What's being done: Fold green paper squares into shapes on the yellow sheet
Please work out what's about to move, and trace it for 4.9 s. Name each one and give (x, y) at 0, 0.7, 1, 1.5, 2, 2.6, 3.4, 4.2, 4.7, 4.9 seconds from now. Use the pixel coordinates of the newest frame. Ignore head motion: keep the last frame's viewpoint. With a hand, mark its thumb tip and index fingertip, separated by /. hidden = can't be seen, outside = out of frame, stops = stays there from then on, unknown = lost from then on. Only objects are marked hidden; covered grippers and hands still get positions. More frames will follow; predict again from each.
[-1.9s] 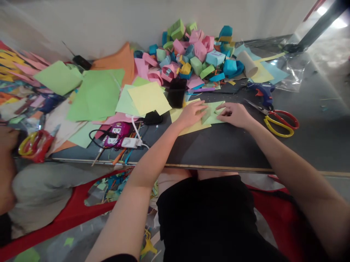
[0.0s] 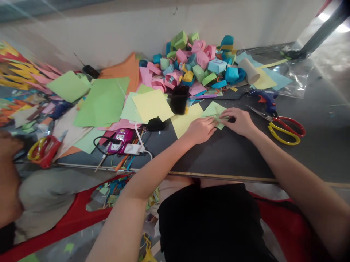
yellow paper sheet: (186, 121) (186, 121) (186, 121) (186, 121) (186, 121) (193, 124) (198, 137) (192, 127) (188, 125) (188, 125)
left hand: (216, 128)/(218, 123) (219, 137)/(220, 121) (216, 134)/(218, 119) (214, 132)/(218, 122) (217, 133)/(219, 121) (203, 123)/(208, 122) (205, 130)/(211, 128) (202, 125)/(208, 126) stops
right hand: (221, 120)/(219, 119) (217, 126)/(216, 117) (218, 128)/(215, 118) (218, 127)/(215, 118) (219, 123)/(216, 118) (229, 119)/(217, 120) (219, 119)/(212, 120) (221, 124)/(217, 123) (217, 126)/(215, 127) (217, 122)/(216, 124)

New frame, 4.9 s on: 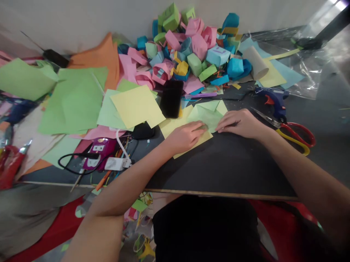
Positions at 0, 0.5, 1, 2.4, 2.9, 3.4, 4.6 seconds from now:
left hand: (199, 135)/(206, 131) (201, 136)/(206, 129) (201, 136)/(208, 129) (210, 142)/(207, 129) (206, 140)/(207, 131) (205, 139)/(207, 130) (205, 138)/(207, 129)
right hand: (217, 129)/(215, 131) (210, 119)/(214, 119) (214, 115)/(213, 117) (212, 114)/(213, 113) (212, 114)/(213, 114) (211, 113)/(213, 114) (216, 123)/(240, 88)

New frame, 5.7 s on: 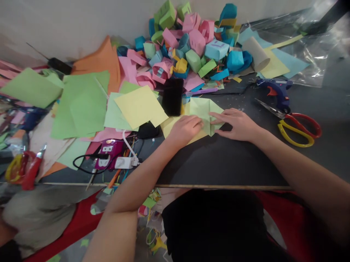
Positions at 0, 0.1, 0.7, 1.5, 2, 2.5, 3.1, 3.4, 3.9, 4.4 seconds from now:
yellow paper sheet: (182, 125) (182, 125) (182, 125) (182, 125) (182, 130) (184, 136) stops
left hand: (200, 125)/(203, 125) (203, 129)/(207, 127) (201, 132)/(209, 127) (201, 138)/(208, 134) (204, 139)/(210, 131) (206, 137)/(211, 127) (209, 139)/(212, 125) (210, 141)/(212, 125) (212, 143)/(211, 126) (211, 144)/(211, 125)
right hand: (216, 128)/(205, 113) (215, 128)/(206, 108) (216, 125)/(211, 109) (222, 136)/(219, 132) (215, 130)/(211, 119) (216, 126)/(211, 119) (215, 126)/(210, 120) (216, 126)/(211, 121) (218, 123)/(208, 123) (218, 119)/(208, 117)

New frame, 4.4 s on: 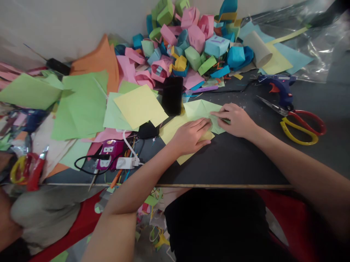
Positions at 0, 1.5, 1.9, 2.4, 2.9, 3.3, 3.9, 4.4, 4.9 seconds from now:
light green folded paper square: (206, 114) (204, 114) (203, 115) (203, 115) (203, 114) (203, 115) (205, 116) (209, 110) (212, 111)
left hand: (212, 143)/(212, 124) (213, 141)/(208, 127) (209, 144)/(206, 131) (198, 135)/(197, 126) (189, 129)/(188, 124) (203, 141)/(204, 127) (212, 152)/(209, 130) (210, 123)/(208, 123) (207, 125)/(211, 117)
right hand: (218, 118)/(208, 116) (211, 125)/(210, 124) (209, 129)/(208, 121) (209, 130)/(208, 121) (210, 129)/(207, 121) (209, 130)/(208, 120) (214, 134)/(207, 118) (209, 137)/(209, 120) (227, 127)/(219, 129)

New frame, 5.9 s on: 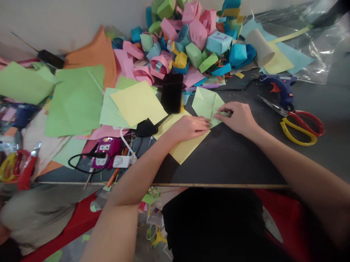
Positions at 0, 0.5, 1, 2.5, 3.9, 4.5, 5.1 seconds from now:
left hand: (207, 130)/(212, 132) (206, 130)/(214, 128) (206, 131)/(215, 129) (208, 125)/(213, 123) (205, 130)/(211, 127) stops
right hand: (214, 114)/(216, 115) (214, 111)/(215, 113) (214, 110)/(215, 112) (213, 111)/(214, 112) (213, 111)/(214, 112) (210, 122)/(213, 96) (223, 111)/(249, 69)

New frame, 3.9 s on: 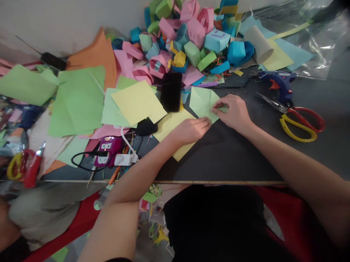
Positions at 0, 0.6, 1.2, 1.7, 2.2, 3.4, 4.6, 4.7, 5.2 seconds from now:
light green folded paper square: (206, 105) (208, 104) (209, 105) (211, 107) (213, 105) stops
left hand: (204, 128)/(211, 125) (204, 131)/(211, 124) (204, 131)/(210, 125) (203, 128)/(204, 129) (210, 123)/(212, 119) stops
right hand: (212, 109)/(213, 110) (209, 121)/(212, 94) (222, 109)/(247, 67) (219, 114)/(210, 110) (214, 115)/(208, 112) stops

